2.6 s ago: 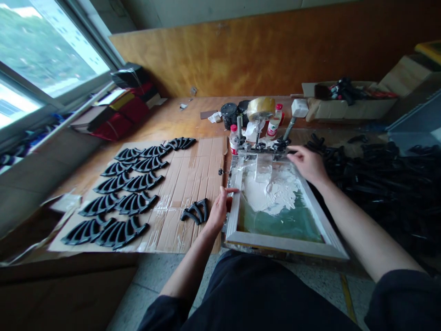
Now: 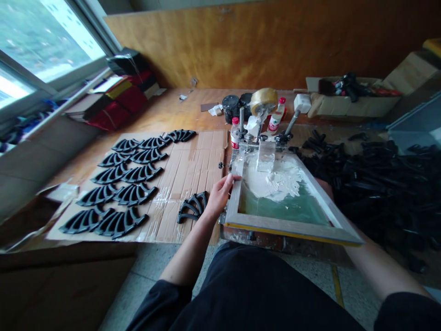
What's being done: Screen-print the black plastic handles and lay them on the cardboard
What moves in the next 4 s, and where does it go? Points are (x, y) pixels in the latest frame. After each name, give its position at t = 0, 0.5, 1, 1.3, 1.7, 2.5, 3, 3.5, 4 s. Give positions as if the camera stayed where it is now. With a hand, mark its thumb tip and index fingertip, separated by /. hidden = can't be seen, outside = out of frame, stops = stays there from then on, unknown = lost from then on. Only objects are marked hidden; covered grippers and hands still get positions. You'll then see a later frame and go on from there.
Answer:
aluminium screen-printing frame with yellow edge: (279, 194) (267, 197) (267, 197) (264, 201) (259, 178) (254, 159) stops
small ink-covered squeegee: (266, 156) (262, 182) (258, 204) (265, 168) (267, 137) stops
fan-shaped bunch of black plastic handles: (193, 206) (193, 206) (193, 206) (193, 206) (193, 206) (193, 206) (189, 208) (187, 200) (185, 199)
left hand: (233, 178)/(241, 181) (239, 197)/(235, 188) (239, 196)/(235, 189) (242, 196)/(234, 186) (233, 157)/(239, 159) (201, 212)/(209, 215) (183, 220)/(192, 227) (177, 206)/(181, 218) (201, 207)/(192, 200)
right hand: (305, 174)/(299, 175) (263, 187)/(262, 187) (266, 204)/(259, 205) (261, 175)/(258, 160) unknown

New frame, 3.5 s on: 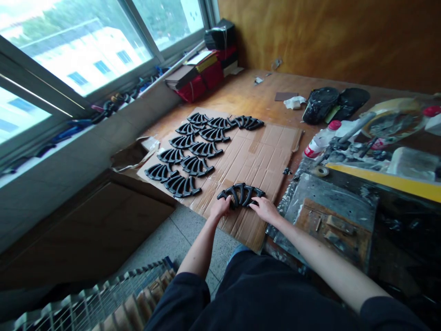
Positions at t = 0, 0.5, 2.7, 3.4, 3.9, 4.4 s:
left hand: (230, 196)/(229, 207) (253, 207)/(245, 195) unknown
right hand: (251, 204)/(252, 199) (251, 209)/(257, 208) outside outside outside outside

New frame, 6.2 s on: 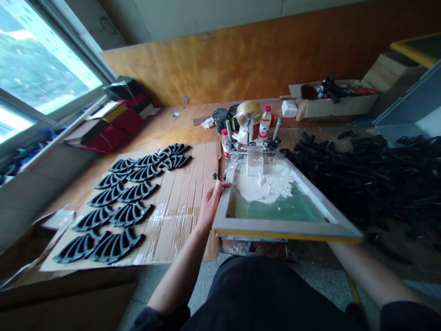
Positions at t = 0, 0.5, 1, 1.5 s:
aluminium screen-printing frame with yellow edge: (272, 198) (263, 204) (263, 203) (274, 198)
small ink-covered squeegee: (255, 161) (253, 189) (253, 209) (255, 164)
left hand: (221, 184)/(231, 186) (234, 207)/(231, 199) (234, 208)/(231, 200) (219, 184)/(229, 185)
right hand: (281, 192)/(278, 188) (255, 193)/(253, 194) (262, 210)/(255, 211) (290, 152)/(290, 150)

